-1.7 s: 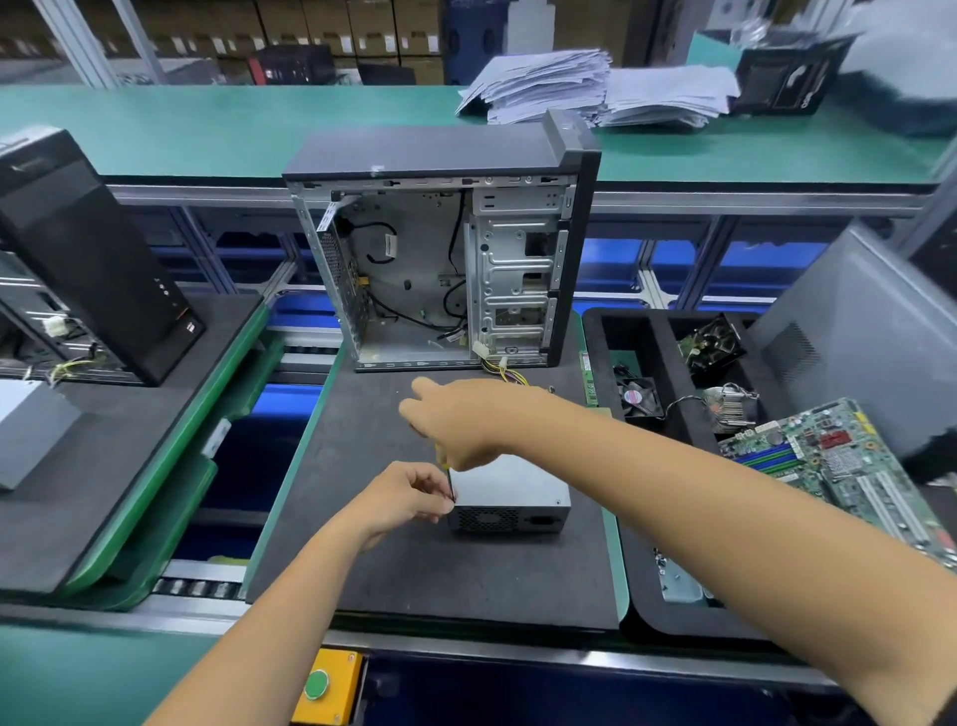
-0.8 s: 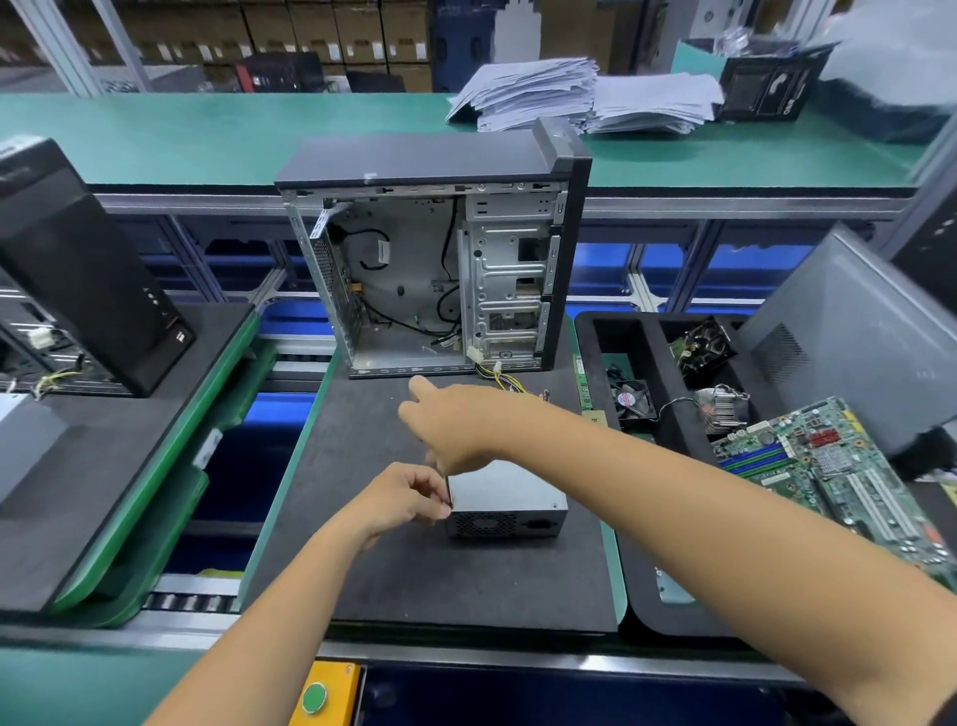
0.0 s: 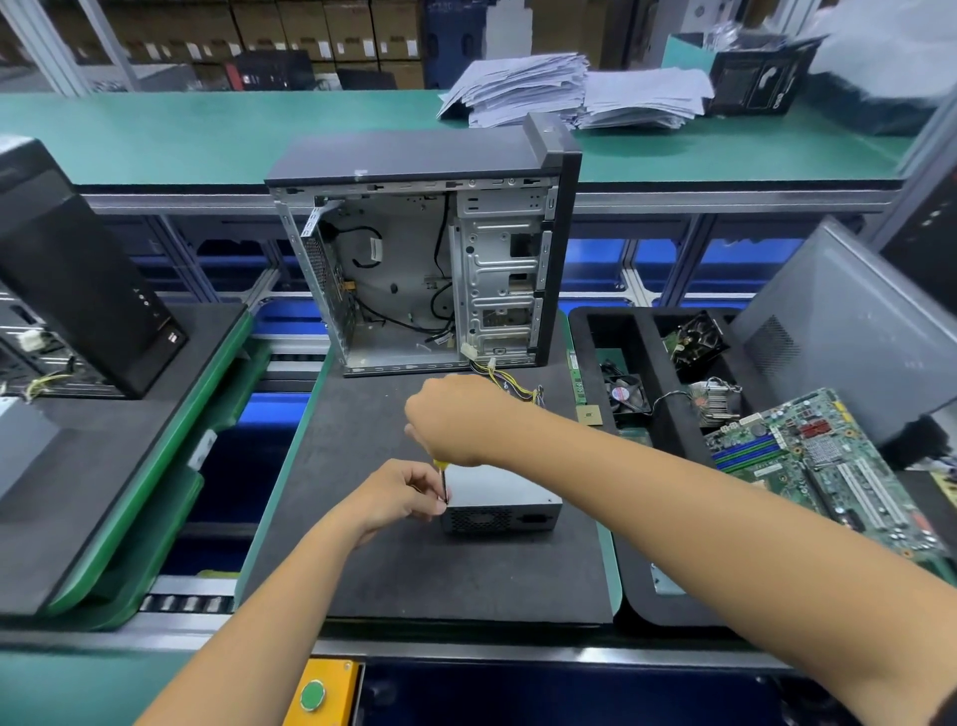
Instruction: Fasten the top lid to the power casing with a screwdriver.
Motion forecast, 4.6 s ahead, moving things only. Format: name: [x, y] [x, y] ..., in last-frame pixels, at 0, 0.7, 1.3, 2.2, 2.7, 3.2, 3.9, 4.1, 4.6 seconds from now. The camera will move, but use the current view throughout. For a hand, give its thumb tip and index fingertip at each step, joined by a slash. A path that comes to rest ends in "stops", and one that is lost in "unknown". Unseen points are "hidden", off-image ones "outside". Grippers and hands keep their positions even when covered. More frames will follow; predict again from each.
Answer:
yellow and black screwdriver: [441, 464] [439, 462] [436, 468] [441, 465] [443, 475] [446, 462] [536, 354] [579, 364] [604, 411]
grey power supply with lid and wires: [502, 491] [502, 491] [502, 491] [502, 491] [502, 491] [502, 491] [500, 474] [502, 469] [499, 483]
left hand: [441, 511]/[443, 505] [440, 512]/[440, 504] [441, 512]/[441, 504] [442, 510]/[442, 502] [442, 511]/[442, 503] [440, 511]/[441, 504] [539, 443]/[517, 402] [568, 427]/[527, 418] [556, 437]/[519, 443]
right hand: [410, 419]/[427, 416] [421, 429]/[437, 424] [422, 459]/[420, 441] [410, 428]/[441, 423] [419, 444]/[426, 427] [451, 446]/[458, 429] [530, 359]/[542, 359] [571, 368]/[579, 370] [579, 396]/[578, 407]

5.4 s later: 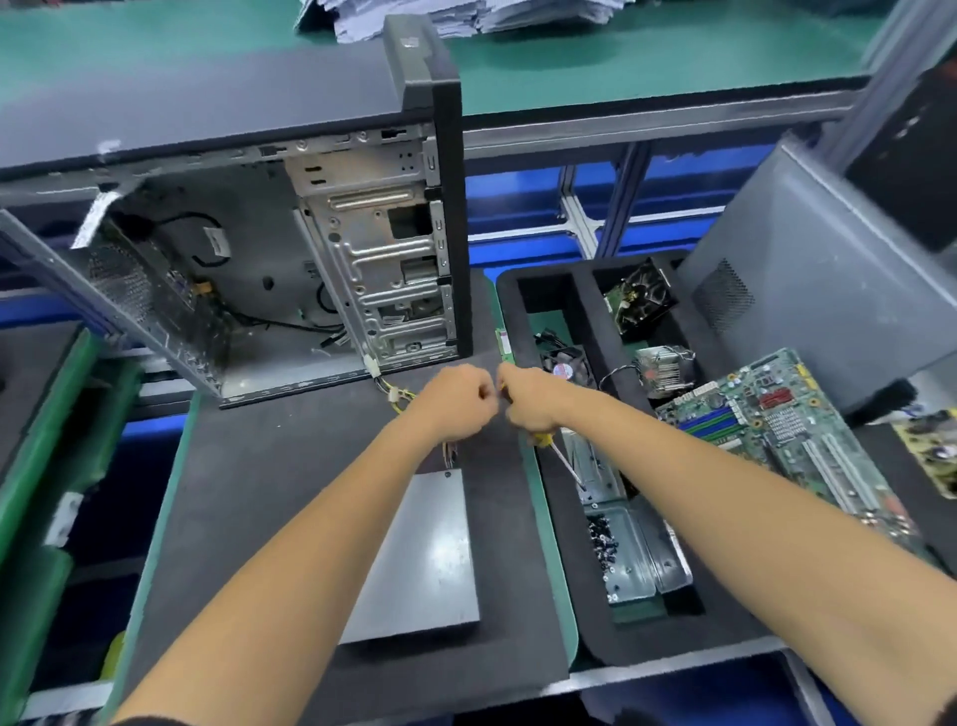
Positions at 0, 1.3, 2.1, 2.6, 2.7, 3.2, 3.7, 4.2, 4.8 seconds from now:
yellow and black screwdriver: [544, 439] [642, 469] [641, 469] [647, 456] [645, 451] [610, 383] [520, 331] [390, 448] [428, 567]
left hand: [487, 394]/[484, 409] [603, 463]/[601, 459] [608, 470]/[604, 469] [600, 439]/[596, 444] [601, 430]/[596, 433] [585, 391]/[591, 391] [501, 406]/[494, 414] [407, 511]/[413, 520] [442, 594]/[449, 595]
right hand: [516, 407]/[508, 399] [628, 427]/[625, 427] [628, 429]/[623, 429] [633, 413]/[642, 424] [629, 404]/[636, 414] [592, 323]/[599, 325] [496, 257]/[510, 259] [351, 373]/[371, 367] [385, 527]/[406, 512]

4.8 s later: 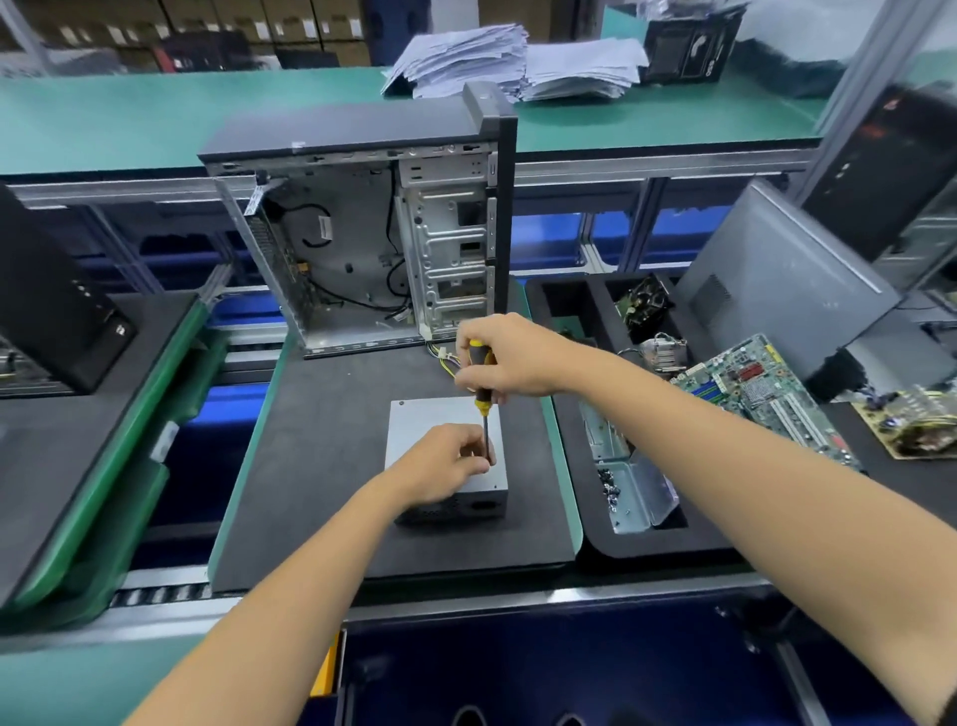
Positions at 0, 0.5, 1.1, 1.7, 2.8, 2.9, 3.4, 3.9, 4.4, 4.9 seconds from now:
yellow and black screwdriver: [483, 403] [489, 442] [493, 449] [497, 451] [494, 466] [494, 465] [498, 461] [499, 453] [499, 459] [495, 447]
left hand: [482, 461]/[487, 462] [490, 480]/[494, 486] [490, 490]/[490, 485] [489, 493]/[491, 488] [487, 491]/[493, 488] [488, 491]/[490, 488] stops
right hand: [457, 373]/[472, 364] [475, 429]/[480, 426] [467, 413]/[499, 412] [467, 421]/[482, 406] [483, 430]/[489, 426] [476, 416]/[487, 416] [491, 419]/[509, 428] [471, 410]/[496, 413] [482, 432]/[497, 420] [498, 424]/[501, 420]

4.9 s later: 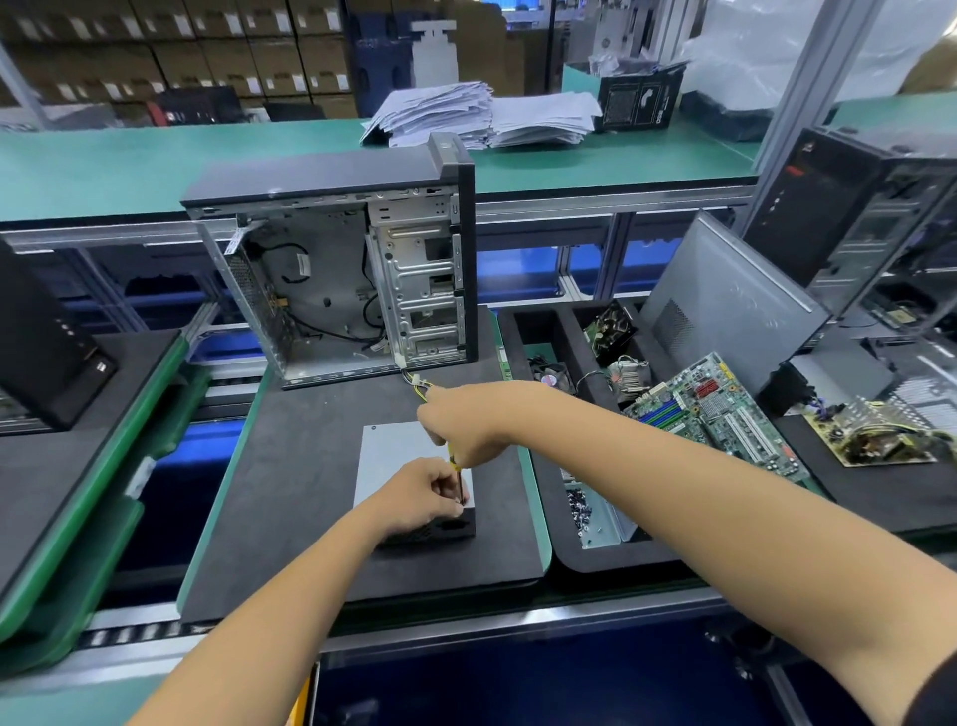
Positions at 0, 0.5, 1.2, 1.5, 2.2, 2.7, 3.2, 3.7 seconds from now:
yellow and black screwdriver: [455, 461] [455, 462] [458, 466] [462, 465] [457, 471] [457, 468] [445, 463] [494, 441]
right hand: [457, 439]/[460, 436] [467, 434]/[469, 434] [433, 431]/[457, 429] [455, 424]/[464, 423] [457, 439]/[461, 438] [465, 437]/[468, 437] [440, 453]/[460, 440] [476, 405]/[489, 400]

